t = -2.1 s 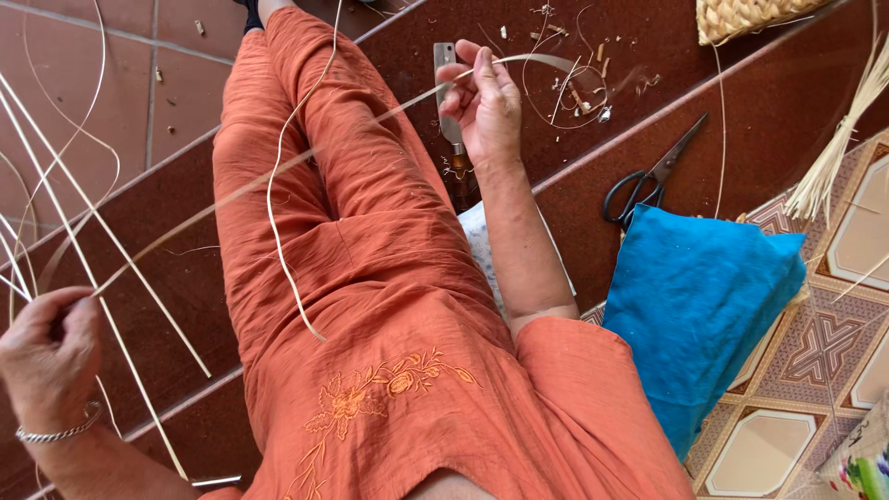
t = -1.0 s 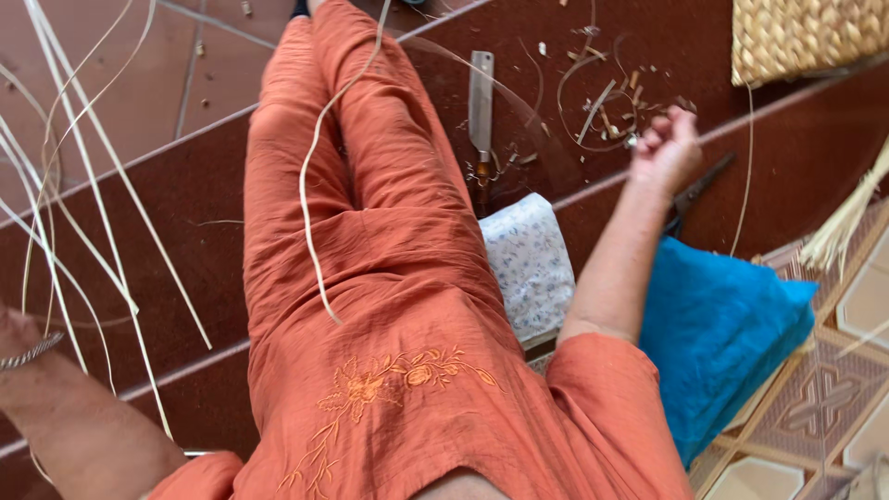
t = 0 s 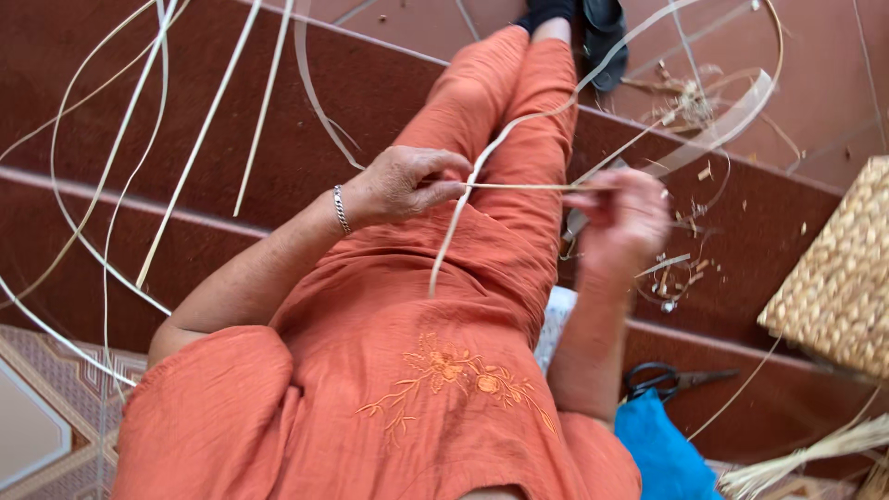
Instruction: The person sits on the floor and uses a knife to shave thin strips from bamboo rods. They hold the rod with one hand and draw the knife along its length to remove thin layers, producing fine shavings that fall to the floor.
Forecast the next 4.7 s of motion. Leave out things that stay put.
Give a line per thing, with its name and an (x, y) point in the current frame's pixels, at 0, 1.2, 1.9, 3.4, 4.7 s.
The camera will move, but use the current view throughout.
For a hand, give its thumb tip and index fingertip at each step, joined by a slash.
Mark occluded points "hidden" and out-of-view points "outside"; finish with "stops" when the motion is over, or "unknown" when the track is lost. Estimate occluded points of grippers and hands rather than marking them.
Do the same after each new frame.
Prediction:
wooden-handled knife: (574, 226) (574, 226) hidden (630, 266) (412, 250)
thin shaved bamboo strip: (521, 186) outside outside hidden hidden
long wavy bamboo strip: (507, 131) (507, 131) (516, 115) (475, 173) (474, 154)
left hand: (460, 192)/(466, 176) outside outside (412, 267)/(420, 265) (377, 233)/(389, 230)

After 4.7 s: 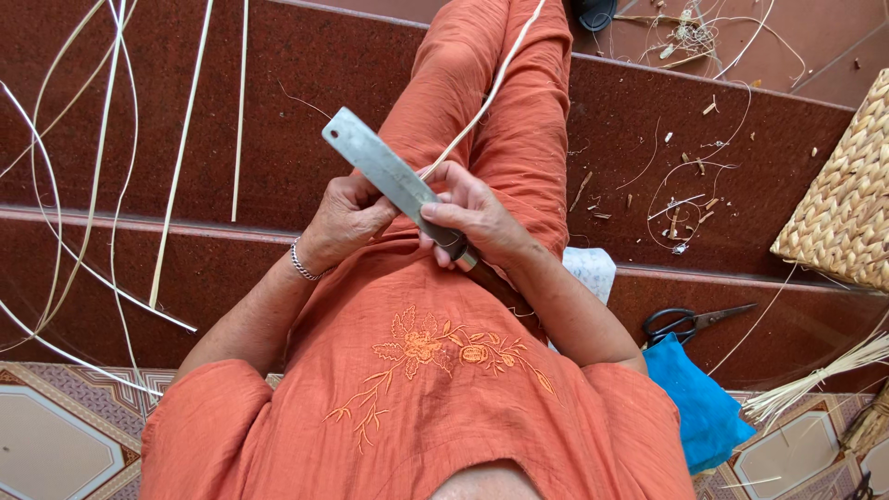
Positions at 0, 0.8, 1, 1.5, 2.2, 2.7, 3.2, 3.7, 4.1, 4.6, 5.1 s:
wooden-handled knife: (424, 211) (431, 181) (426, 182) (436, 173) (462, 163) (499, 158) (441, 199) (486, 193) (491, 194) (532, 188) (471, 220)
long wavy bamboo strip: (489, 100) (479, 100) (479, 105) (478, 123) (486, 123) (448, 141) (474, 154) (439, 191) (426, 194) (417, 193) (430, 211)
left hand: (402, 196)/(413, 192) (336, 248)/(350, 245) (313, 259)/(329, 253) (253, 289)/(270, 281) (163, 315)/(181, 295) (105, 272)/(114, 265) (400, 198)/(393, 173) (373, 219)/(380, 231) (321, 235)/(331, 244) (278, 243)/(290, 251) (400, 222)/(402, 209)
right hand: (430, 203)/(420, 182) (436, 171)/(433, 154) (432, 172)/(429, 157) (445, 159)/(443, 147) (464, 145)/(463, 136) (493, 134)/(498, 126) (444, 171)/(448, 162) (478, 169)/(479, 162) (488, 171)/(491, 162) (527, 161)/(531, 156) (469, 194)/(471, 183)

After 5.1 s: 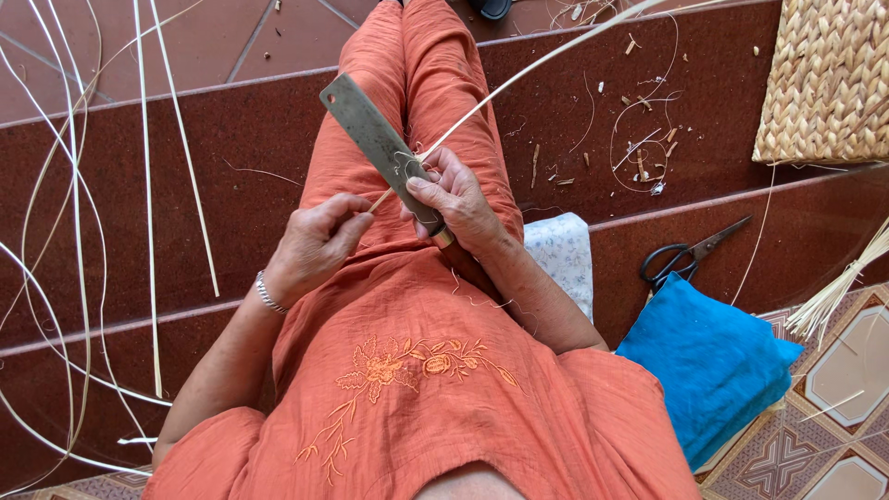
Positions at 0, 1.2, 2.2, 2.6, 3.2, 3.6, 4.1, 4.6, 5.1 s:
wooden-handled knife: (414, 192) (478, 162) (472, 165) (433, 188) (481, 162) (542, 160) (541, 191) (590, 170) (591, 161)
long wavy bamboo strip: (382, 200) (390, 195) (378, 176) (468, 141) (413, 174) (424, 179) (498, 152) (434, 149) (490, 146)
left hand: (365, 224)/(365, 212) (278, 280)/(283, 274) (239, 253)/(232, 214) (402, 186)/(397, 180) (338, 218)/(346, 217) (348, 222)/(357, 213) (454, 159)/(461, 169) (337, 86)/(342, 99) (435, 128)/(444, 119)
right hand: (419, 176)/(420, 168) (479, 145)/(483, 144) (475, 147)/(478, 142) (435, 176)/(437, 165) (486, 149)/(484, 133) (552, 134)/(546, 98) (551, 170)/(532, 125) (602, 158)/(588, 110) (606, 154)/(590, 106)

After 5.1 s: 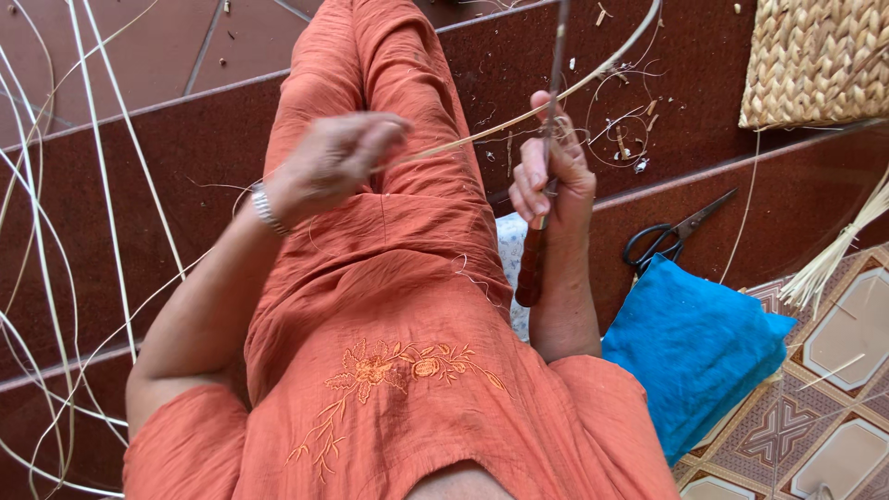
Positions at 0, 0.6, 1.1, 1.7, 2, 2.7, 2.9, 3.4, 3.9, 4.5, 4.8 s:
wooden-handled knife: (547, 153) (538, 174) (581, 159) (473, 156) (443, 175) (434, 143) (428, 125) (417, 150) (383, 182) (408, 171) (421, 165)
long wavy bamboo strip: (444, 146) (491, 164) (454, 174) (413, 160) (455, 117) (354, 164) (322, 179) (290, 227) (323, 217) stops
left hand: (387, 133)/(398, 123) (473, 146)/(471, 159) (367, 145)/(356, 110) (380, 182)/(385, 176) (399, 175)/(397, 172) (310, 209)/(317, 206) (260, 240)/(270, 234) (202, 302)/(210, 294) (295, 254)/(300, 240) (285, 253)/(292, 247) (254, 267)/(265, 259)
right hand: (560, 145)/(541, 98) (552, 169)/(527, 125) (596, 148)/(586, 103) (480, 150)/(475, 124) (449, 159)/(440, 141) (430, 115)/(428, 106) (429, 111)/(429, 96) (419, 148)/(423, 128) (386, 178)/(387, 154) (415, 167)/(421, 151) (428, 157)/(434, 136)

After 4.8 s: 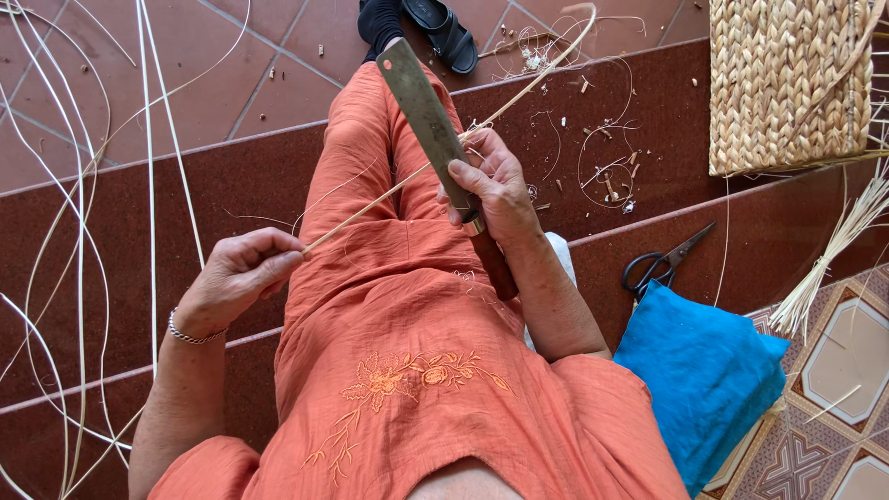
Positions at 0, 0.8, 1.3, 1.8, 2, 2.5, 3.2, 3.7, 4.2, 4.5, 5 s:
wooden-handled knife: (451, 165) (570, 164) (462, 184) (463, 175) (441, 192) (446, 183) (503, 190) (478, 189) (506, 179) (518, 188) (437, 203)
long wavy bamboo strip: (361, 212) (262, 162) (410, 158) (339, 196) (324, 176) (333, 173) (457, 51) (244, 8) (371, 118) (484, 64) (450, 130)
left hand: (295, 259)/(304, 254) (234, 201)/(239, 193) (393, 170)/(393, 161) (365, 194)/(379, 179) (305, 165)/(324, 141) (327, 176)/(345, 157) (410, 75)/(399, 88) (212, 34)/(196, 34) outside (375, 61)/(373, 68) (394, 192)/(395, 191)
right hand: (459, 157)/(463, 143) (580, 133)/(574, 133) (469, 168)/(450, 144) (470, 158)/(447, 136) (446, 177)/(422, 156) (450, 169)/(422, 146) (513, 182)/(494, 160) (486, 174)/(463, 156) (512, 162)/(490, 139) (526, 177)/(502, 151) (444, 195)/(425, 176)

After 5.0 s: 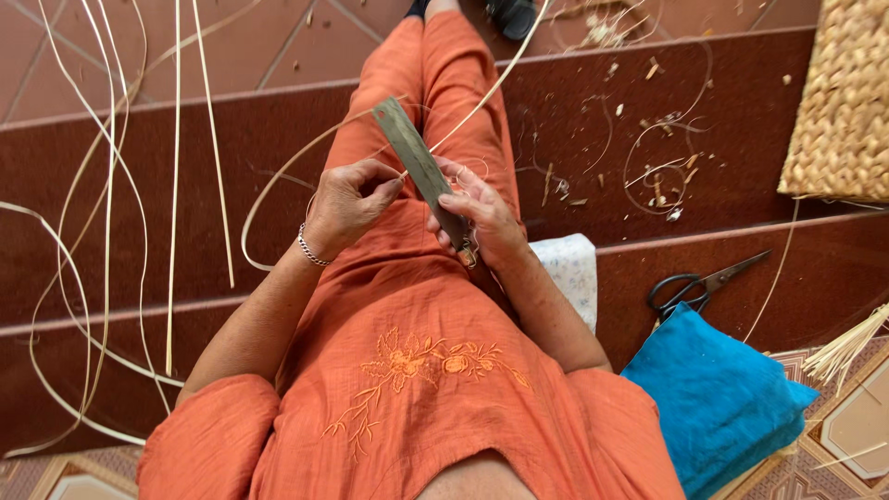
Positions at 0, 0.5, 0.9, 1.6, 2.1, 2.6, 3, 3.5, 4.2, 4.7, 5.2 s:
wooden-handled knife: (439, 201) (438, 188) (489, 124) (504, 194) (431, 216) (449, 202) (463, 187) (425, 214) (476, 180) (478, 179) (435, 222)
long wavy bamboo strip: (465, 121) (462, 138) (459, 132) (457, 138) (472, 142) (473, 142) (489, 138) (471, 136) (505, 134) (496, 125) (482, 129)
left hand: (394, 182)/(397, 181) (375, 209)/(373, 207) (364, 229)/(361, 227) (388, 201)/(385, 198) (385, 223)/(382, 217) (366, 237)/(362, 233) (333, 245)/(330, 237) (395, 214)/(396, 203) (345, 236)/(346, 226) (386, 210)/(390, 204) (394, 204)/(398, 198)
right hand: (447, 197)/(432, 167) (442, 177)/(429, 153) (472, 77)/(467, 77) (507, 172)/(490, 158) (429, 200)/(422, 193) (446, 183)/(444, 180) (462, 166)/(460, 165) (423, 196)/(421, 190) (473, 163)/(474, 163) (476, 164)/(469, 152) (437, 221)/(438, 163)

